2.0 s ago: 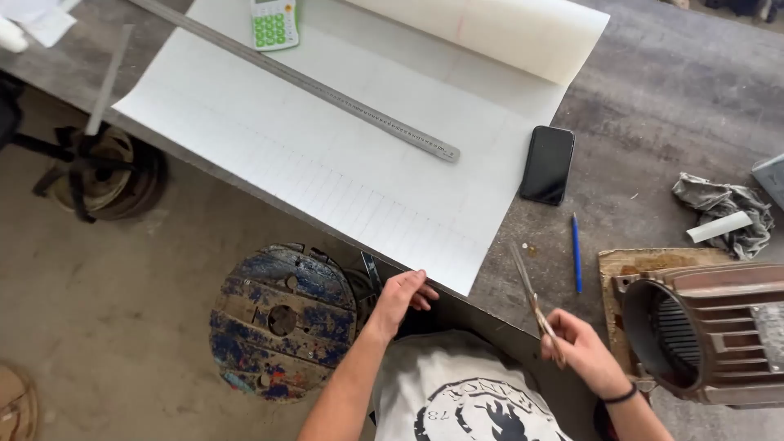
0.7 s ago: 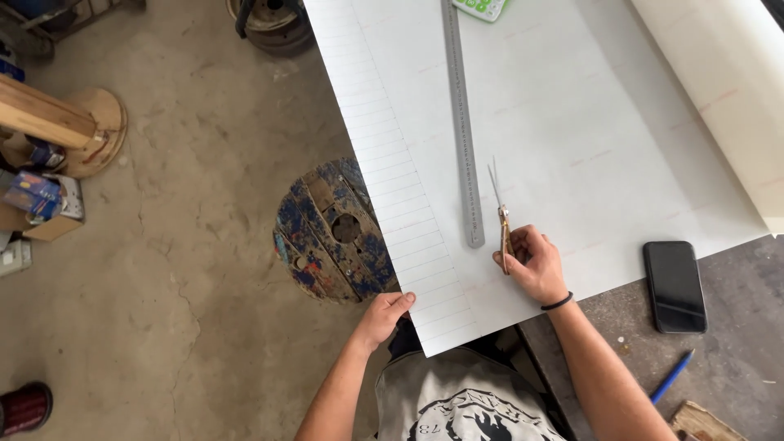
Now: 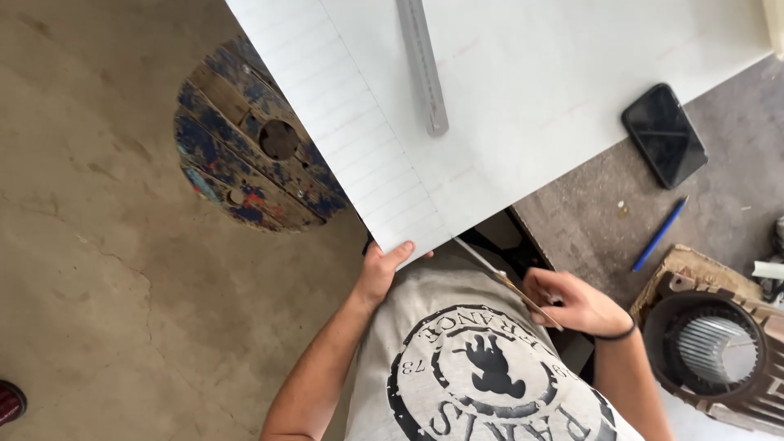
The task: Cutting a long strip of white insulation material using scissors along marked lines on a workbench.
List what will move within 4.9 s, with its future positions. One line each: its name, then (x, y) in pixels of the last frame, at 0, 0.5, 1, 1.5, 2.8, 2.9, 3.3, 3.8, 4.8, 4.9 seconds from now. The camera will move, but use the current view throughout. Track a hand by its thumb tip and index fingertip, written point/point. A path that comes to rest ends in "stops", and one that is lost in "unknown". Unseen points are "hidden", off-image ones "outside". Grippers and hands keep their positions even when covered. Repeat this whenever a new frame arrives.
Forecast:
metal scissors with brass handles: (503, 278) (473, 253) (469, 256) (469, 255) (468, 254) (468, 255) (467, 254) (466, 253) (460, 241) (461, 242)
large white insulation sheet: (478, 98) (477, 122) (476, 129) (478, 132) (474, 135) stops
right hand: (524, 319)/(536, 304) (485, 292)/(489, 285) (483, 295)/(482, 285) (481, 294)/(478, 283) (479, 293)/(479, 284) (478, 293)/(478, 284) (478, 295)/(479, 286) (478, 297)/(479, 288) (472, 285)/(474, 276) (472, 284)/(475, 276)

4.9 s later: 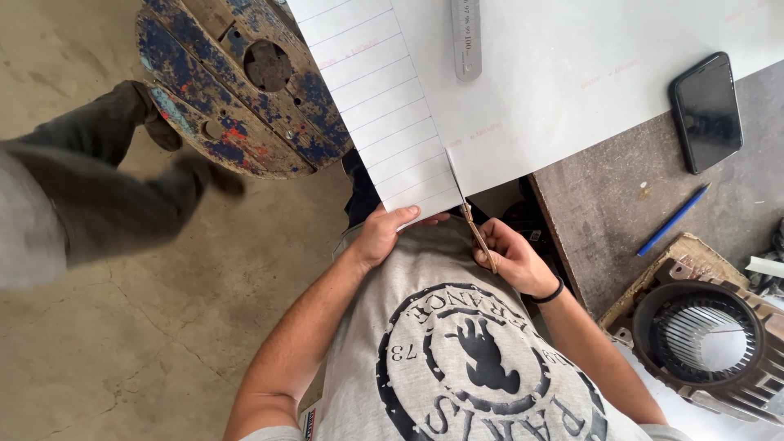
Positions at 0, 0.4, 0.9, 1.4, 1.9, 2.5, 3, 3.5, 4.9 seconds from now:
metal scissors with brass handles: (467, 209) (467, 207) (465, 197) (462, 191) (461, 185) (460, 182) (450, 169) (449, 169) (440, 143)
large white insulation sheet: (508, 86) (510, 84) (509, 80) (510, 75) (515, 69) (515, 61) (508, 57) (514, 57) (506, 52)
left hand: (419, 210)/(438, 200) (419, 208)/(439, 199) (419, 210)/(436, 202) (398, 202)/(408, 200) (379, 170)/(390, 185) (379, 167)/(393, 178) (377, 167)/(389, 181) stops
right hand: (474, 256)/(476, 248) (476, 257)/(480, 248) (472, 246)/(475, 239) (469, 241)/(473, 234) (466, 227)/(470, 223) (463, 224)/(468, 218) (456, 211)/(460, 210) (457, 207)/(461, 214) (453, 185)/(455, 192)

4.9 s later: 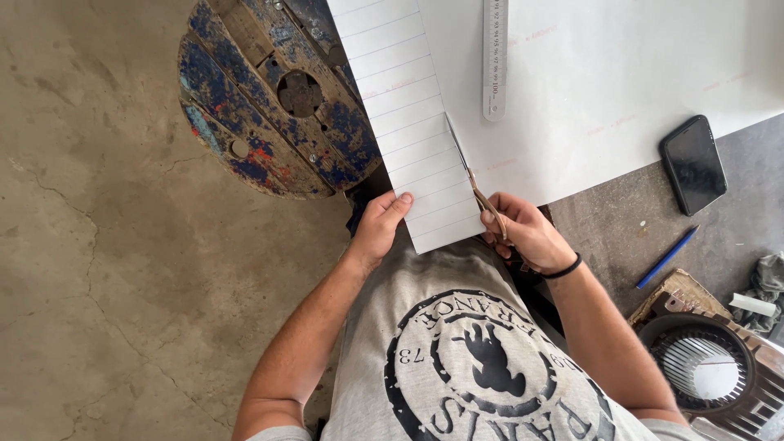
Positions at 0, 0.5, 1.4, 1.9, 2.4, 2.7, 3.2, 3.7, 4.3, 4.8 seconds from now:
metal scissors with brass handles: (472, 178) (466, 173) (463, 161) (458, 146) (458, 145) (453, 127) (453, 126) (449, 111) (443, 95) (440, 83)
large white insulation sheet: (537, 103) (530, 101) (530, 99) (533, 96) (532, 96) (534, 91) (533, 91) (535, 89) (536, 85) (539, 84)
right hand: (483, 216)/(482, 222) (475, 216)/(476, 220) (468, 203)/(470, 206) (465, 186)/(468, 193) (463, 189)/(468, 193) (460, 166)/(465, 174) (456, 170)/(462, 174) (452, 154)/(458, 159) (445, 138)/(453, 143) (443, 121)/(448, 130)

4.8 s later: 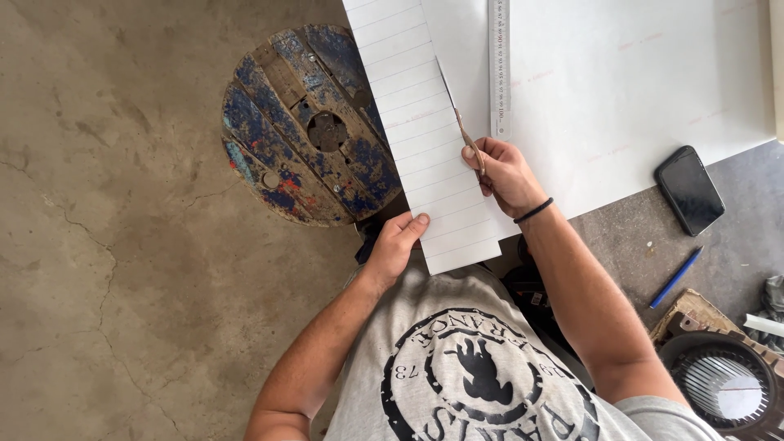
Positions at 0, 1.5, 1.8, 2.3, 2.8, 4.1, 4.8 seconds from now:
metal scissors with brass handles: (459, 118) (547, 151) (534, 42) (578, 93) (476, 112) (443, 34) (444, 40)
large white insulation sheet: (549, 115) (547, 90) (560, 102) (537, 96) (545, 83) (522, 57) (526, 46)
long steel ruler: (500, 70) (500, 70) outside (580, 30) (569, 13) stops
left hand: (434, 208)/(442, 225) (382, 103)/(386, 90) (367, 115)/(372, 109) (372, 112)/(374, 103) (394, 114)/(390, 86) (377, 66)/(386, 65) (379, 61)/(388, 64)
right hand: (463, 150)/(467, 158) (584, 179)/(551, 184) (548, 94)/(504, 86) (609, 113)/(565, 157) (490, 138)/(487, 160) (469, 91)/(452, 99) (475, 100)/(454, 107)

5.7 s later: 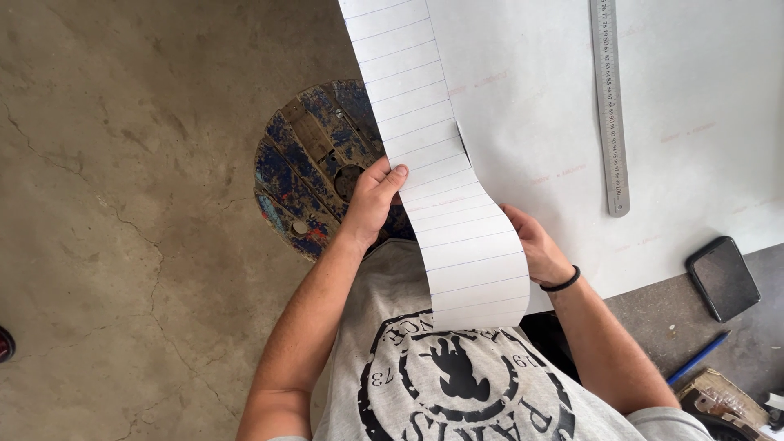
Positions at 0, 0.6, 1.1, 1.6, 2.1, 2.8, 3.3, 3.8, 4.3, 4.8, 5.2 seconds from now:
metal scissors with brass handles: (468, 153) (463, 144) (463, 138) (468, 149) (465, 135) (461, 126) (458, 113) (453, 94) (451, 84) (457, 97) (444, 64)
large white insulation sheet: (557, 154) (558, 151) (558, 147) (559, 143) (562, 133) (564, 130) (567, 128) (568, 124) (568, 121) (568, 118) (569, 113)
right hand: (486, 225)/(480, 225) (480, 221)/(474, 219) (481, 209)/(479, 214) (481, 192)/(477, 200) (477, 173)/(475, 186) (468, 166)/(469, 173) (464, 152)/(466, 162) (462, 133)/(467, 147) (459, 124)/(459, 134) (455, 121)/(456, 131) (450, 103)/(451, 116)

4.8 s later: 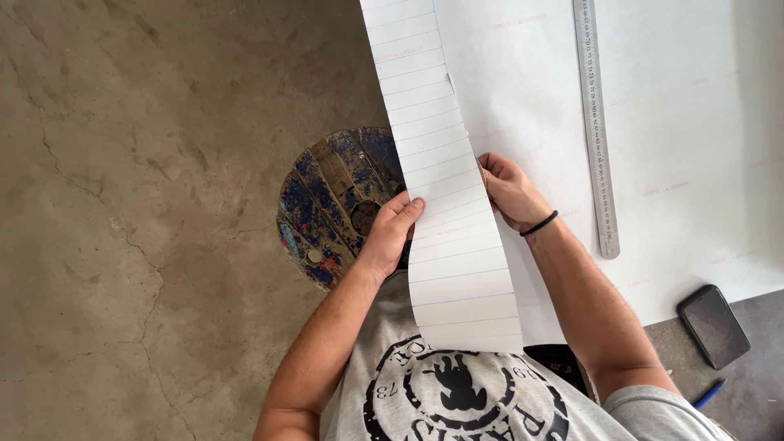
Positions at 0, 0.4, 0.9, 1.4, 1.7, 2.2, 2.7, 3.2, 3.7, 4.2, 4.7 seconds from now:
metal scissors with brass handles: (473, 147) (463, 120) (460, 108) (457, 97) (457, 93) (455, 83) (457, 82) (454, 72) (450, 55) (448, 42) (445, 28)
large white insulation sheet: (568, 169) (569, 165) (570, 160) (568, 154) (570, 153) (567, 150) (566, 145) (567, 141) (569, 138) (570, 134) (572, 127)
right hand: (471, 167)/(471, 176) (467, 152)/(467, 162) (462, 142)/(463, 152) (463, 131)/(463, 142) (460, 125)/(463, 137) (458, 112)/(460, 125) (456, 108)/(459, 121) (453, 100)/(456, 112) (450, 85)/(454, 101) (447, 68)/(452, 86) (444, 50)/(447, 70)

